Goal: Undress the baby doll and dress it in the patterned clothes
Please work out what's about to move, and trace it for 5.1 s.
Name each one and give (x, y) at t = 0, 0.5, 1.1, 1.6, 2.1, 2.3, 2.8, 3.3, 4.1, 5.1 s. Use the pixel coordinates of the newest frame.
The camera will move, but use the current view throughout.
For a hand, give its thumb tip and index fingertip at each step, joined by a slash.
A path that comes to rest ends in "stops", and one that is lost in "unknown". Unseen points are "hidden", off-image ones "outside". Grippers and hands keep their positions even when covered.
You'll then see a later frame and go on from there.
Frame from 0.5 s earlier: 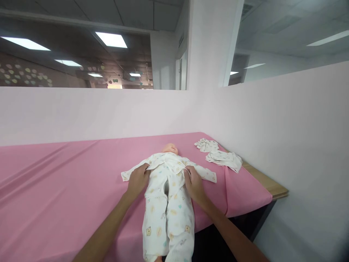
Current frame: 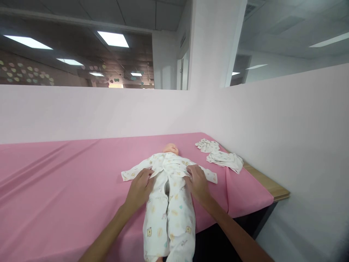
left hand: (152, 175)/(153, 179) (147, 184)/(148, 184) (151, 187)/(155, 186) (159, 169)/(159, 175) (165, 154)/(168, 155) (166, 157)/(168, 153) (167, 155)/(168, 157) (166, 154)/(167, 156) (164, 156)/(164, 152) (167, 159)/(167, 158)
right hand: (187, 174)/(185, 173) (193, 183)/(191, 182) (185, 184)/(178, 177) (168, 166)/(170, 168) unknown

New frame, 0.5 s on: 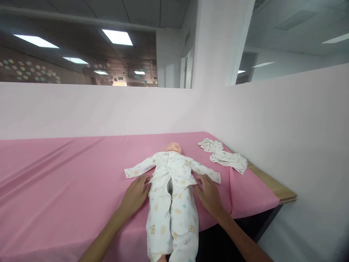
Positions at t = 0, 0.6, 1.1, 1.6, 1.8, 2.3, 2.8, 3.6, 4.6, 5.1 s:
left hand: (151, 182)/(152, 182) (155, 186)/(158, 185) (163, 168)/(163, 174) (168, 153)/(172, 154) (169, 156)/(172, 152) (171, 154)/(172, 156) (170, 153)/(170, 155) (167, 155)/(168, 151) (170, 158)/(171, 157) (169, 156)/(171, 160)
right hand: (196, 182)/(195, 181) (189, 183)/(182, 177) (172, 165)/(173, 167) unknown

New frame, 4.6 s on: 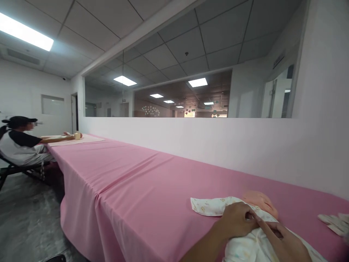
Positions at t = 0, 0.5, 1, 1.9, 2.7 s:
white patterned baby shirt: (255, 222) (257, 223) (258, 225) (266, 236) (260, 234)
left hand: (259, 221)/(257, 220) (256, 217)/(258, 225) (263, 228)/(267, 223) (260, 223)/(269, 229) (250, 232)/(259, 235)
right hand: (259, 220)/(261, 227) (263, 227)/(264, 232) (269, 229)/(267, 231) (273, 228)/(276, 239) (265, 242)/(262, 248)

